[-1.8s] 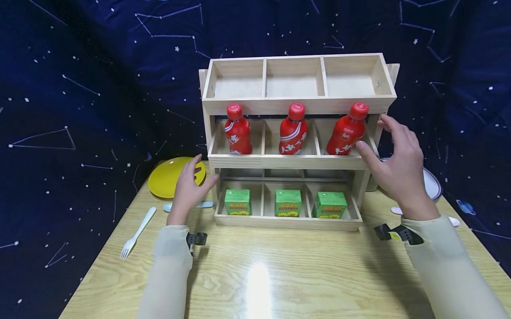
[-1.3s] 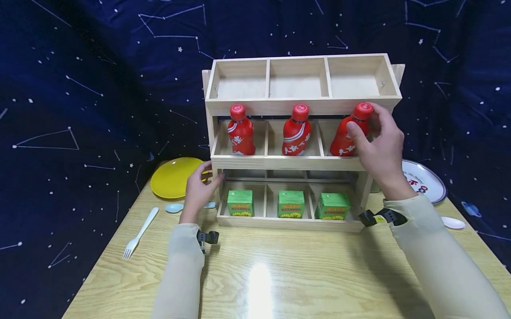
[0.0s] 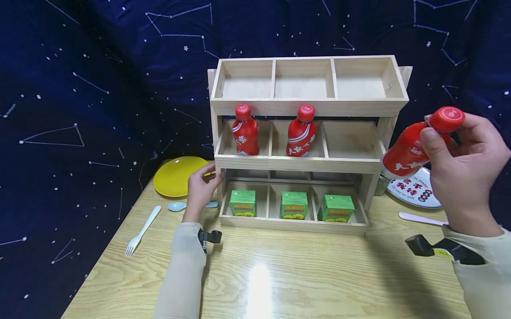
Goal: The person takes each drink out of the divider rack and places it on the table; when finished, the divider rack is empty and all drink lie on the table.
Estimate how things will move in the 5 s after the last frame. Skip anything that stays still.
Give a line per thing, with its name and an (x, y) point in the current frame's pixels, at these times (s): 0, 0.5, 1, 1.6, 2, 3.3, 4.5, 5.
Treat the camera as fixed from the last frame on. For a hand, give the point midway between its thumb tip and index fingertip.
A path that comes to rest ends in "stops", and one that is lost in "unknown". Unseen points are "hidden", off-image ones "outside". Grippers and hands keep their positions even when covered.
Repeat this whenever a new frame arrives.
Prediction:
red drink bottle: (415, 146) (420, 182) (394, 192) (387, 190) (385, 185) stops
red drink bottle: (302, 134) (302, 134) (302, 134) (302, 134) (302, 134) (300, 134) (350, 150) (392, 188)
right hand: (438, 119) (438, 159) (405, 175) (396, 178) (409, 174) (313, 115) (366, 114) (410, 158)

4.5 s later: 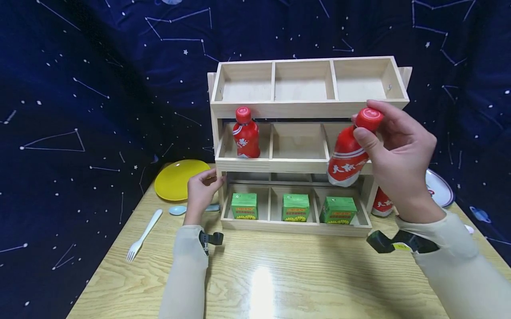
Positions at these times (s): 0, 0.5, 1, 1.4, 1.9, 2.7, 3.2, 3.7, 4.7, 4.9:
red drink bottle: (351, 152) (395, 188) (398, 206) (391, 209) (395, 206) stops
red drink bottle: (246, 136) (246, 136) (246, 136) (246, 136) (246, 136) (246, 136) (246, 136) (245, 136) (262, 141) (279, 156)
right hand: (366, 115) (412, 159) (414, 184) (408, 190) (410, 186) (338, 175) (282, 152) (251, 118) (262, 115) (278, 130)

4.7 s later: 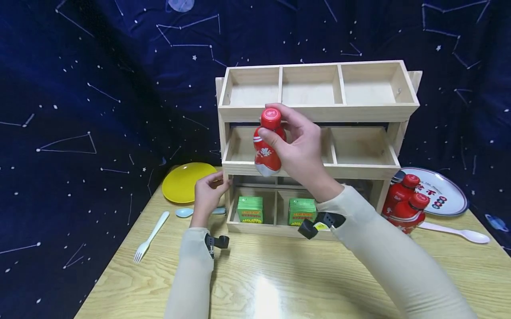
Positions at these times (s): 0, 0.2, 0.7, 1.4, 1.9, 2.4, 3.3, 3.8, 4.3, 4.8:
red drink bottle: (268, 144) (285, 159) (335, 200) (409, 236) (443, 235) (436, 226) (440, 222) stops
right hand: (269, 119) (285, 133) (342, 175) (427, 208) (460, 207) (454, 202) (448, 204) (374, 207) (348, 208) (349, 209)

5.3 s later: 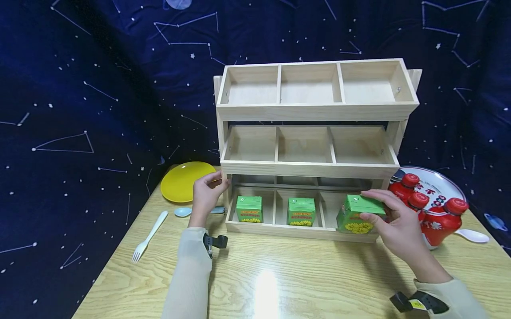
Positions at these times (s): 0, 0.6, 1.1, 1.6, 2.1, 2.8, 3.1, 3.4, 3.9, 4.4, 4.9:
green drink carton: (359, 214) (399, 239) (429, 254) (430, 256) (437, 257) stops
green drink carton: (301, 212) (301, 212) (301, 212) (301, 212) (301, 212) (301, 212) (301, 212) (301, 212) (301, 212) (303, 210) (322, 214)
right hand: (366, 204) (407, 224) (436, 235) (437, 240) (447, 237) (368, 219) (335, 211) (317, 205) (303, 206) (306, 205) (327, 206)

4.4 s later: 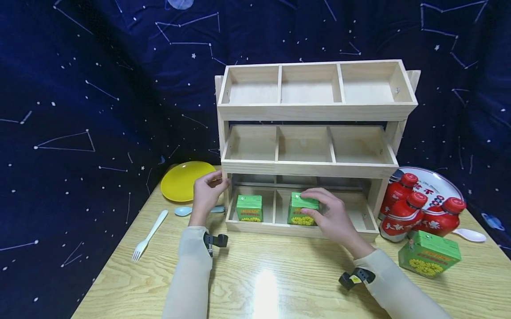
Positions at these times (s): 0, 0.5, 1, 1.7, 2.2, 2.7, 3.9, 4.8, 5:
green drink carton: (303, 209) (322, 213) (357, 232) (376, 248) stops
green drink carton: (249, 208) (249, 208) (249, 208) (249, 208) (249, 208) (249, 208) (249, 208) (259, 204) (269, 210)
right hand: (305, 204) (327, 205) (363, 224) (380, 238) (377, 238) (343, 228) (260, 203) (262, 197) (271, 201)

